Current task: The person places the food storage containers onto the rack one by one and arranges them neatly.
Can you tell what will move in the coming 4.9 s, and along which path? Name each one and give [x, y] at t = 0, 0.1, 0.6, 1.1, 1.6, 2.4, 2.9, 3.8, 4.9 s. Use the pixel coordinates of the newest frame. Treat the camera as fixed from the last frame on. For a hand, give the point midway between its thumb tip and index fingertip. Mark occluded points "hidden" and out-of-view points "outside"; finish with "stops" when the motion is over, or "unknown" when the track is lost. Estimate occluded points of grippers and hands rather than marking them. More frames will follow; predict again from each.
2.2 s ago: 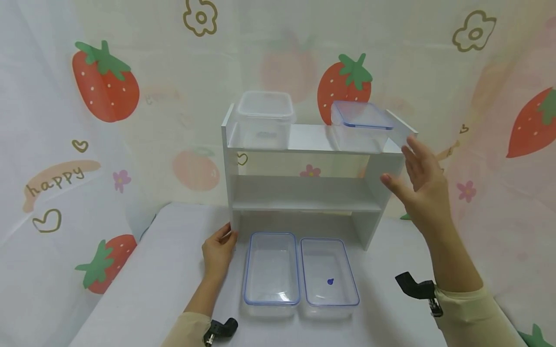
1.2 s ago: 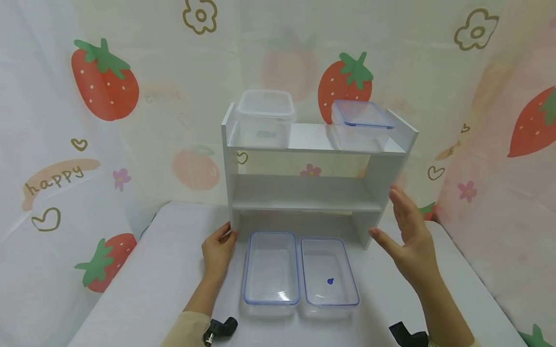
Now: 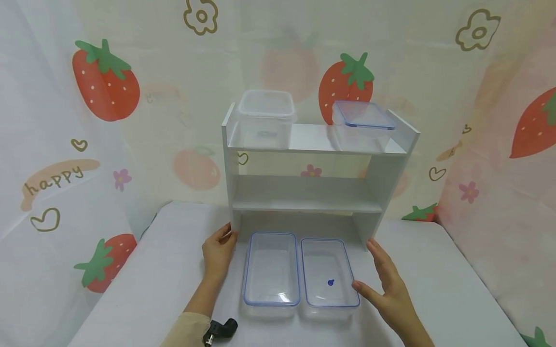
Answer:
clear container with blue-rimmed lid and blue vent: [329, 279] [329, 279] [329, 279] [329, 279] [329, 279] [329, 278] [329, 278] [335, 273] [333, 268]
right hand: [352, 258] [350, 260] [342, 271] [339, 279] [334, 285] [330, 286] [329, 285] [336, 279] [336, 276]

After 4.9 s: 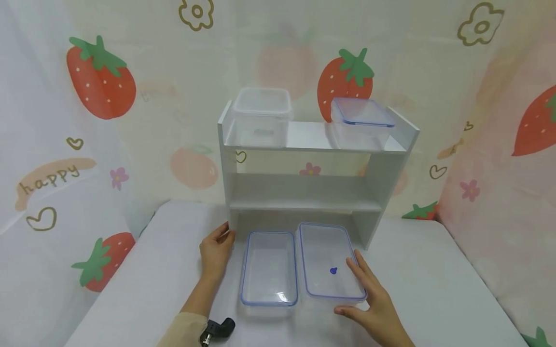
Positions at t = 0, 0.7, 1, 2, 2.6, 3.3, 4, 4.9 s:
clear container with blue-rimmed lid and blue vent: [331, 268] [330, 249] [325, 241] [307, 218] [295, 206] [280, 193] [273, 182] [266, 178]
right hand: [334, 276] [334, 260] [330, 250] [312, 228] [300, 215] [286, 200] [278, 187] [271, 181]

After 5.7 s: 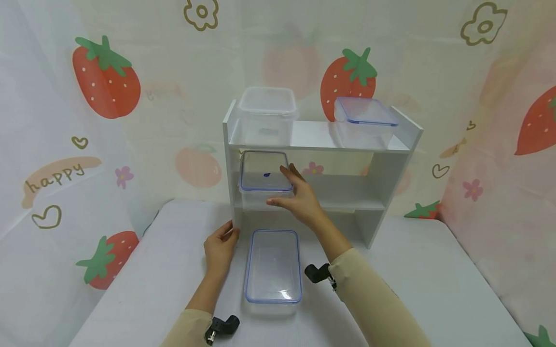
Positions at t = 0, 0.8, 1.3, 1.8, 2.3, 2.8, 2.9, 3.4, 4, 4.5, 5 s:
right hand: [271, 183] [269, 183] [273, 184] [278, 192] [279, 212] [278, 234] [277, 238] [279, 254] [281, 272] [281, 278] [279, 281]

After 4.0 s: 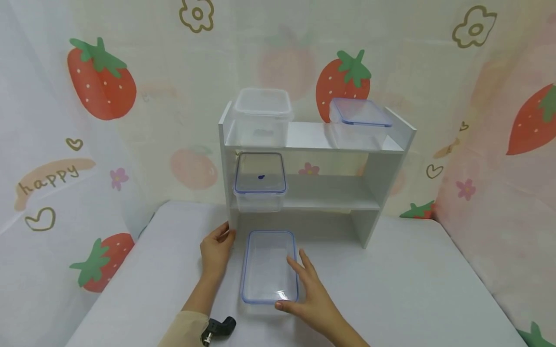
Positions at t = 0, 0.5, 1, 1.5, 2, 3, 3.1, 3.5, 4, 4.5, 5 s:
large clear container with plain blue-rimmed lid: [270, 273] [270, 273] [270, 273] [269, 273] [269, 272] [265, 267] [266, 267] [275, 268] [293, 265] [310, 264] [324, 261]
right hand: [278, 272] [277, 279] [275, 282] [275, 282] [275, 280] [272, 274] [272, 275] [282, 275] [302, 274] [319, 273] [335, 270]

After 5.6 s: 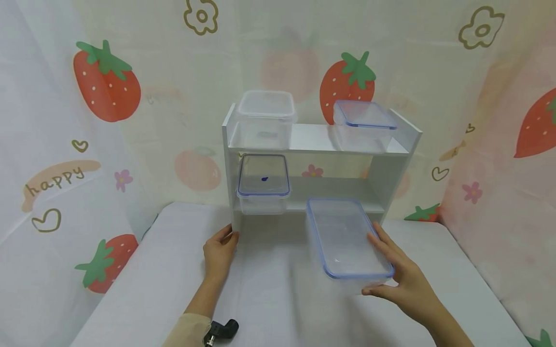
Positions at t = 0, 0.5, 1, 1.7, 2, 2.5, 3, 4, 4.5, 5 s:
large clear container with plain blue-rimmed lid: [347, 246] [357, 227] [365, 210] [364, 193] [363, 188] [360, 184] [355, 181] [352, 182] stops
right hand: [357, 258] [367, 239] [372, 222] [370, 202] [368, 196] [365, 190] [360, 186] [357, 187] stops

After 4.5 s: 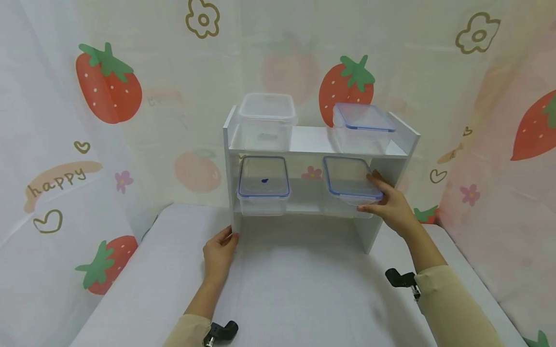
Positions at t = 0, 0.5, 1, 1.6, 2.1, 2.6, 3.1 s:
right hand: [354, 190] [355, 192] [353, 193] [356, 193] [362, 197] [367, 205] [367, 216]

